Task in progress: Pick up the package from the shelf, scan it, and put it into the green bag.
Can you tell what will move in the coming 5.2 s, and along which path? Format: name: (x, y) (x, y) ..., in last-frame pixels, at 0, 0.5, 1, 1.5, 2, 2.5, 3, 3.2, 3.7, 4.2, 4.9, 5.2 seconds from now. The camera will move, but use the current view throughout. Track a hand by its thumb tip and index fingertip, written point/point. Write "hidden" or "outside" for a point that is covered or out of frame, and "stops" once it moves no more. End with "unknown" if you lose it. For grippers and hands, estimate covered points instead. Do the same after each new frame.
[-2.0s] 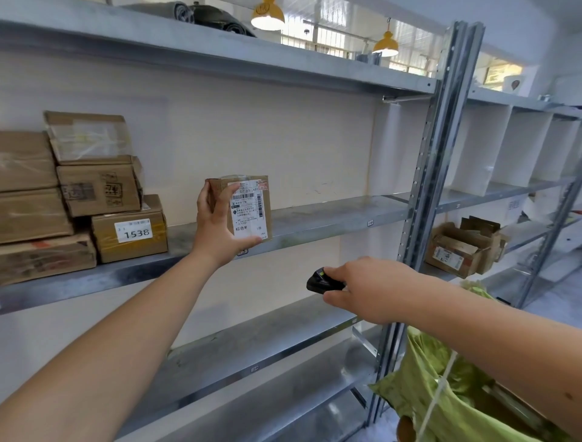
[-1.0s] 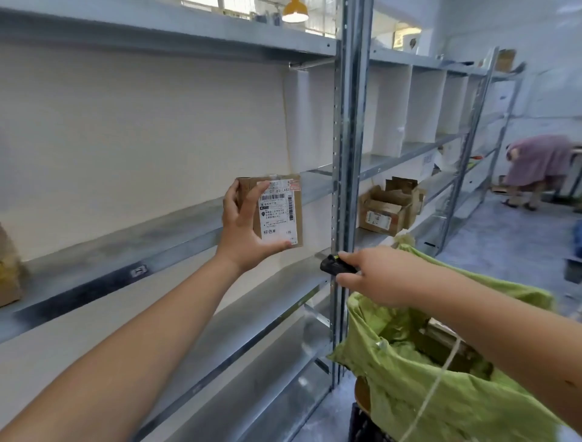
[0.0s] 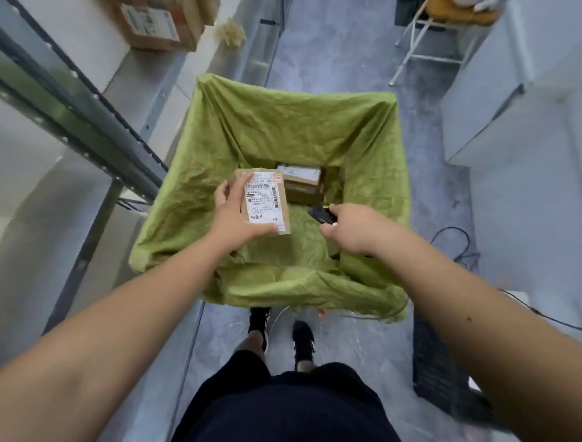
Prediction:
black handheld barcode scanner: (321, 215) (328, 217) (332, 222) (330, 213) (322, 233) (300, 294) outside outside hidden hidden hidden hidden
small cardboard box with white label and red stamp: (263, 200) (305, 211) (313, 221) (311, 217) stops
left hand: (277, 230)/(254, 174) (307, 229)/(300, 197) (314, 226)/(305, 205) (304, 226)/(297, 203) (290, 253)/(271, 232) (270, 339)/(234, 304) outside outside unknown
right hand: (321, 226)/(330, 227) (324, 222)/(332, 225) (326, 223)/(344, 220) (329, 218)/(337, 218) (322, 243)/(323, 234) (303, 319)/(302, 282) outside outside unknown

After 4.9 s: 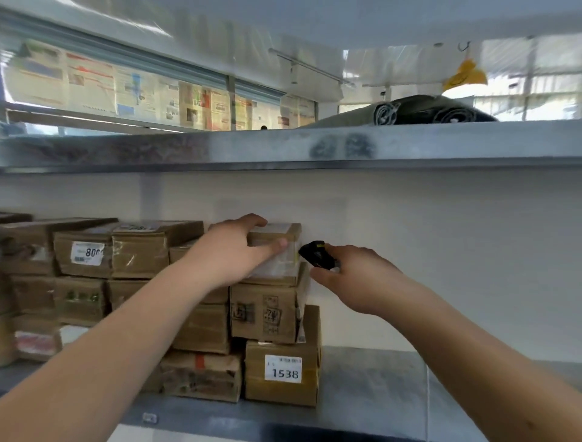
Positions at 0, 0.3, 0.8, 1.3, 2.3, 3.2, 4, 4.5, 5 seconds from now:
black handheld barcode scanner: (317, 254) (320, 254) (450, 322) outside outside hidden hidden hidden hidden
taped cardboard box with white label: (268, 252) (269, 246) (373, 279) (479, 407) (540, 428) outside hidden hidden hidden
left hand: (288, 237)/(267, 218) (294, 236)/(274, 210) (371, 269)/(361, 213) outside/(455, 331) outside/(543, 376) unknown
right hand: (312, 265)/(320, 253) (313, 266)/(323, 254) (435, 339)/(450, 335) outside outside unknown

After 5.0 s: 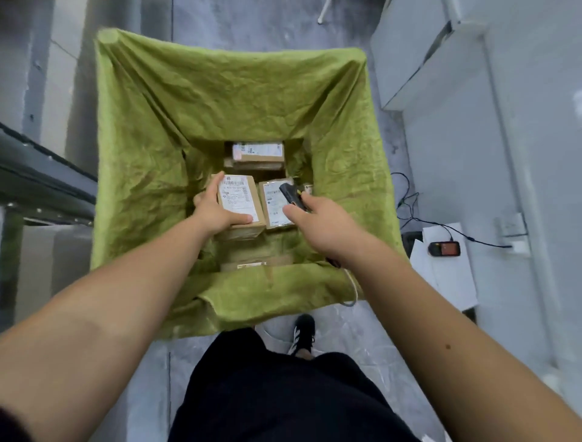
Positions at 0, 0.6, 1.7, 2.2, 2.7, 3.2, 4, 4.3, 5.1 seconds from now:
black handheld barcode scanner: (292, 196) (272, 189) (278, 236) (225, 405) hidden hidden hidden hidden hidden
left hand: (253, 221)/(223, 174) (237, 205)/(224, 176) (244, 267)/(212, 234) outside unknown
right hand: (287, 205)/(296, 199) (264, 191)/(285, 184) (280, 252)/(283, 230) (238, 434)/(228, 377) unknown

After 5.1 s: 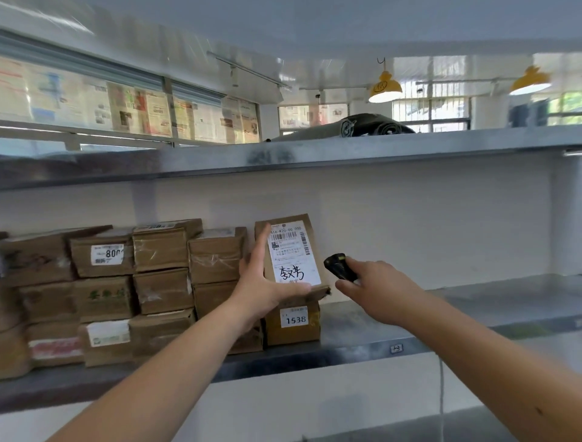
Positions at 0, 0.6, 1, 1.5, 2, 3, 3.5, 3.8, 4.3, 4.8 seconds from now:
black handheld barcode scanner: (339, 267) (347, 332) (343, 409) (378, 435) outside outside outside outside outside outside
cardboard box with handwriting on its label: (289, 257) (284, 285) (282, 309) (304, 324) (370, 382) outside outside outside outside outside
left hand: (315, 289)/(273, 222) (307, 332)/(270, 254) (303, 364)/(267, 279) (324, 377)/(291, 288) outside/(351, 332) outside outside outside outside outside
right hand: (337, 278)/(342, 268) (347, 346)/(350, 339) (339, 432)/(355, 420) outside outside/(471, 440) outside outside outside outside outside

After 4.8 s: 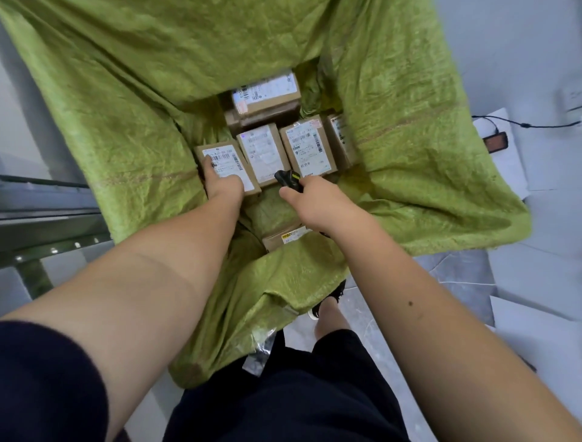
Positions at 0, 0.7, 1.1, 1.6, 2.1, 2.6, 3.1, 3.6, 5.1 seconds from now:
black handheld barcode scanner: (288, 180) (291, 190) (296, 192) (310, 189) (326, 187) (342, 265) outside outside hidden
cardboard box with handwriting on its label: (227, 168) (236, 178) (236, 181) (232, 179) (247, 196) (265, 218) stops
left hand: (226, 179)/(204, 158) (248, 201)/(217, 162) (252, 209)/(218, 160) (263, 208)/(237, 163) (283, 213)/(241, 155) (337, 332)/(243, 300) outside outside unknown
right hand: (282, 185)/(295, 196) (286, 194)/(297, 202) (291, 198)/(303, 202) (303, 202)/(314, 203) (319, 206)/(333, 186) (358, 297)/(335, 238) outside outside unknown

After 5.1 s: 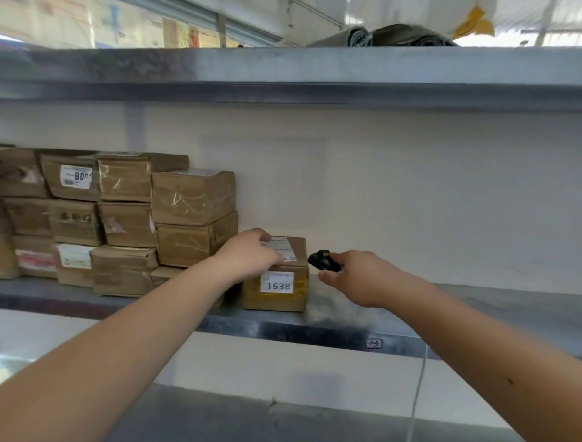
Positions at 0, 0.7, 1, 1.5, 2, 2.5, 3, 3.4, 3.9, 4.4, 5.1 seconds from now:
black handheld barcode scanner: (324, 262) (350, 266) (337, 293) (319, 373) (331, 405) (438, 394) outside hidden hidden hidden hidden
yellow-taped cardboard box with 1538 sticker: (276, 274) (303, 265) (296, 263) (302, 271) (303, 271) (360, 290) outside hidden outside outside hidden
left hand: (279, 255)/(269, 234) (308, 289)/(286, 221) (306, 310)/(281, 220) (301, 323)/(295, 231) (302, 322)/(296, 232) (362, 365)/(328, 232) outside unknown
right hand: (319, 269)/(329, 263) (345, 272)/(351, 278) (333, 304)/(337, 300) (305, 391)/(333, 363) (314, 425)/(347, 407) (422, 418)/(442, 409) outside unknown

